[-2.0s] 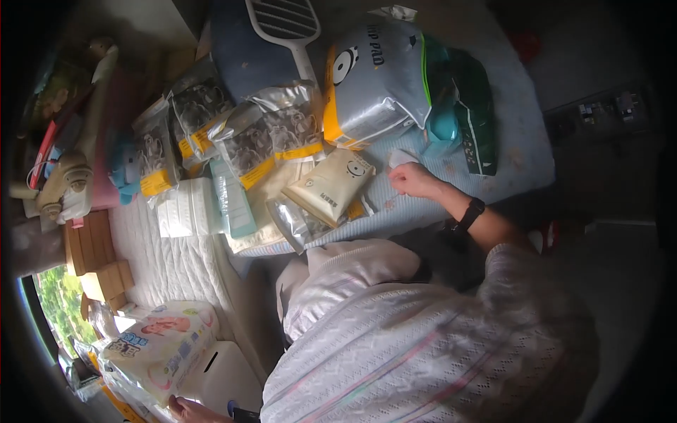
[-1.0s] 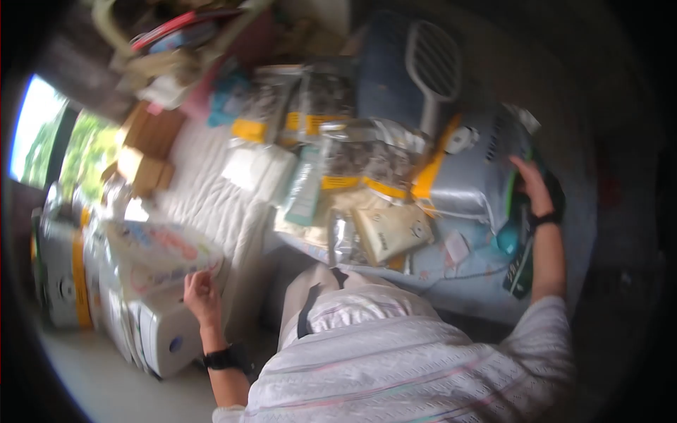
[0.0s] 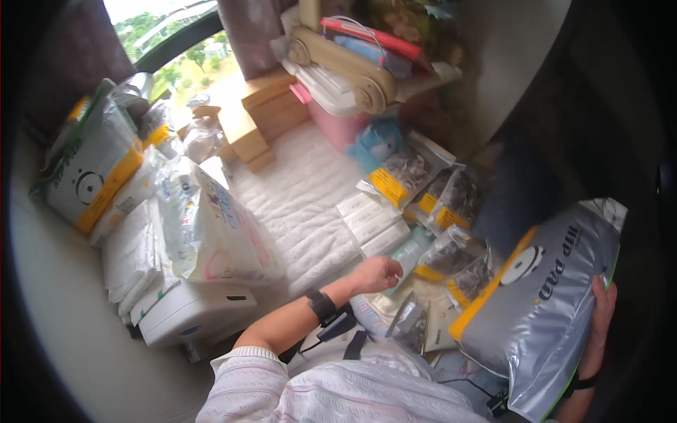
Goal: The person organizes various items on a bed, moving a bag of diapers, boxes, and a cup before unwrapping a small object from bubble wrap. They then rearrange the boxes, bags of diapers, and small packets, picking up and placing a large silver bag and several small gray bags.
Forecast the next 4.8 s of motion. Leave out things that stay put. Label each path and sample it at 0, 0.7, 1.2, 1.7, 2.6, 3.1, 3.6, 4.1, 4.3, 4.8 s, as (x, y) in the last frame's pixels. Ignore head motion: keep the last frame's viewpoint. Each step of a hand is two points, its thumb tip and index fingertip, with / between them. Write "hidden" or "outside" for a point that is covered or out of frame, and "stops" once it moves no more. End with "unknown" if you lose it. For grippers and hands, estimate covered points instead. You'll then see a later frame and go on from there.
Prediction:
large silver Hip Pad diaper bag: (542, 301) (475, 252) (473, 231) (479, 244) (479, 244) (476, 250) (478, 255) (473, 252) (476, 245) (427, 207)
small silver and yellow diaper packet: (407, 172) (407, 172) (407, 172) (410, 175) (256, 129) (221, 121) stops
left hand: (391, 280)/(396, 275) (413, 245)/(418, 253) (417, 221)/(429, 230) (394, 175)/(386, 167) (254, 147)/(265, 146) (216, 125)/(217, 132) (217, 123)/(224, 133) (276, 127)/(273, 124) (366, 192)/(367, 191) (385, 252)/(401, 271)
right hand: (597, 277)/(593, 283) (508, 230)/(512, 248) (519, 219)/(520, 236) (504, 247)/(505, 258) (498, 252)/(498, 260) (500, 257)/(501, 264) (506, 260)/(506, 267) (503, 253)/(499, 262) (503, 245)/(494, 255) (443, 191)/(445, 217)

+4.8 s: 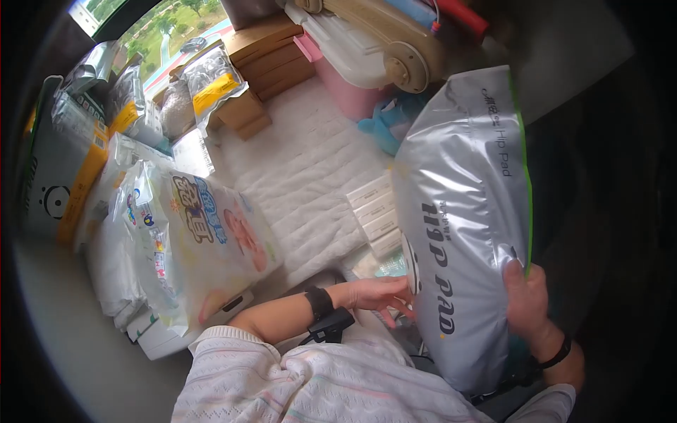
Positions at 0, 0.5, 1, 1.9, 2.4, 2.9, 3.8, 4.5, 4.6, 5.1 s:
large silver Hip Pad diaper bag: (463, 227) (215, 86) (282, 68) (281, 60) (281, 36) (313, 95) (554, 338) (510, 329) (512, 330) (516, 334)
small silver and yellow diaper packet: hidden hidden hidden hidden hidden hidden (519, 306) (491, 283) (493, 285) (503, 280)
left hand: (409, 278)/(420, 291) (217, 124)/(248, 102) unknown
right hand: (510, 263)/(500, 288) (305, 173)/(316, 155) (325, 121)/(326, 120) (319, 128)/(319, 120) (314, 129)/(316, 128) (329, 183)/(327, 180) (560, 374)/(555, 380) (526, 347)/(527, 348) (526, 349)/(527, 349) (529, 350)/(533, 348)

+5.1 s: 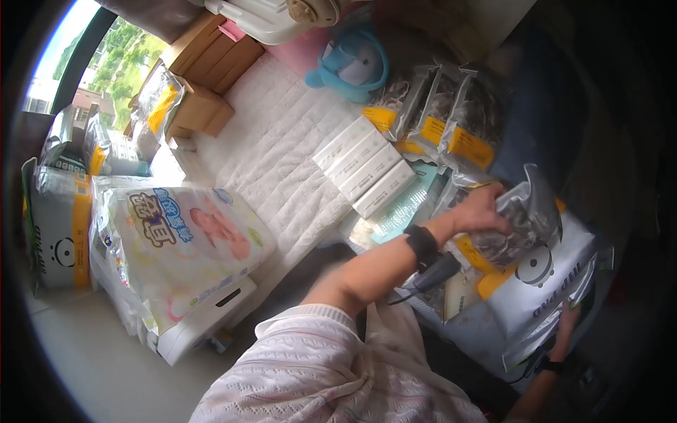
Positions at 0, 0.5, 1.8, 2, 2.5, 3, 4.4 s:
large silver Hip Pad diaper bag: (550, 283) (541, 272) (538, 256) stops
small silver and yellow diaper packet: (515, 224) (267, 102) (255, 77) (255, 79) (258, 88) stops
small silver and yellow diaper packet: (476, 122) (476, 122) (476, 122) (476, 122) (477, 119) (391, 115) (245, 95)
left hand: (504, 229)/(499, 202) (257, 94)/(253, 90) (270, 81)/(257, 60) (267, 75)/(253, 58) (470, 123)/(452, 109) (363, 131)/(371, 116) (245, 107)/(253, 114)
right hand: (567, 302)/(572, 298) (568, 298)/(583, 283) (497, 227)/(502, 212) (500, 209)/(505, 201) (504, 154)/(516, 132) (494, 156)/(506, 135) unknown

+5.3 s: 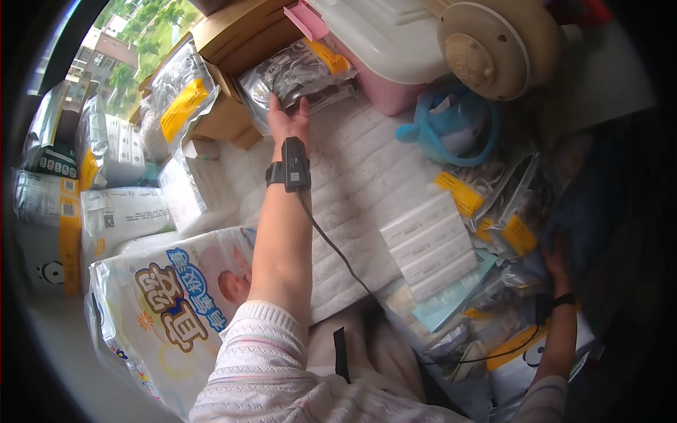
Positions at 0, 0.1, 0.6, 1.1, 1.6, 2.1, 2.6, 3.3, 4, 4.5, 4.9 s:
small silver and yellow diaper packet: (296, 74) (296, 75) (303, 76) (322, 95) stops
small silver and yellow diaper packet: (526, 211) (526, 211) (526, 211) (526, 211) (551, 218) (298, 108) (299, 97) (285, 65) (318, 80) stops
small silver and yellow diaper packet: (476, 185) (476, 185) (476, 185) (476, 185) (476, 185) (476, 185) (476, 185) (476, 185) (476, 185) (520, 171) (454, 190)
left hand: (270, 94)/(281, 91) (272, 96)/(284, 94) (320, 81)/(293, 62) (452, 191)/(451, 181) (540, 225)/(531, 208) (287, 121)/(294, 122) (316, 98)/(321, 102) (331, 76)/(308, 63) (483, 202)/(472, 171) (506, 186)/(508, 143) (398, 247)/(412, 178)

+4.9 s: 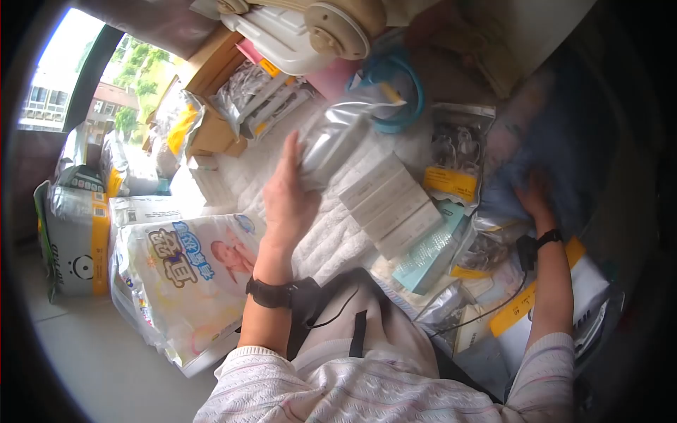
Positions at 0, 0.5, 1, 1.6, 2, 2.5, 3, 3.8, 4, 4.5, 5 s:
small silver and yellow diaper packet: (344, 132) (236, 101) (226, 87) (215, 91) (215, 91) (233, 78) (235, 83) (241, 84) stops
small silver and yellow diaper packet: (484, 249) (484, 249) (484, 249) (484, 249) (484, 249) (484, 249) (484, 249) (494, 259) (490, 254) (226, 102) (205, 78)
pink storage box latch: (250, 51) (250, 51) (250, 51) (238, 33) (237, 32) (244, 33) stops
left hand: (311, 183)/(296, 128) (237, 119)/(229, 91) (245, 82)/(238, 66) (261, 28)/(260, 42) (250, 39)/(244, 40) (257, 79)/(237, 63) (264, 75)/(246, 53) (493, 263)/(482, 237) (484, 265)/(480, 240) (205, 134)/(215, 119) (189, 110)/(196, 106)

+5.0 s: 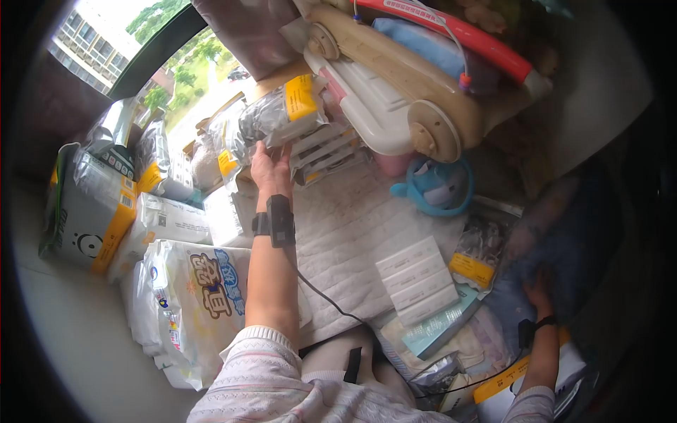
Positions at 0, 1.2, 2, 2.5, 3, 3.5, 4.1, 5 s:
large silver Hip Pad diaper bag: (524, 386) (524, 386) (524, 386) (524, 386) (532, 386) (546, 403) (553, 308) (308, 21)
small silver and yellow diaper packet: (280, 113) (295, 106) stops
left hand: (258, 141)/(264, 138) (314, 103)/(292, 91) (439, 289)/(444, 282) (449, 315)/(453, 310) (443, 333)/(449, 328) (459, 376)/(463, 367) (402, 383)/(452, 329) (196, 14)/outside

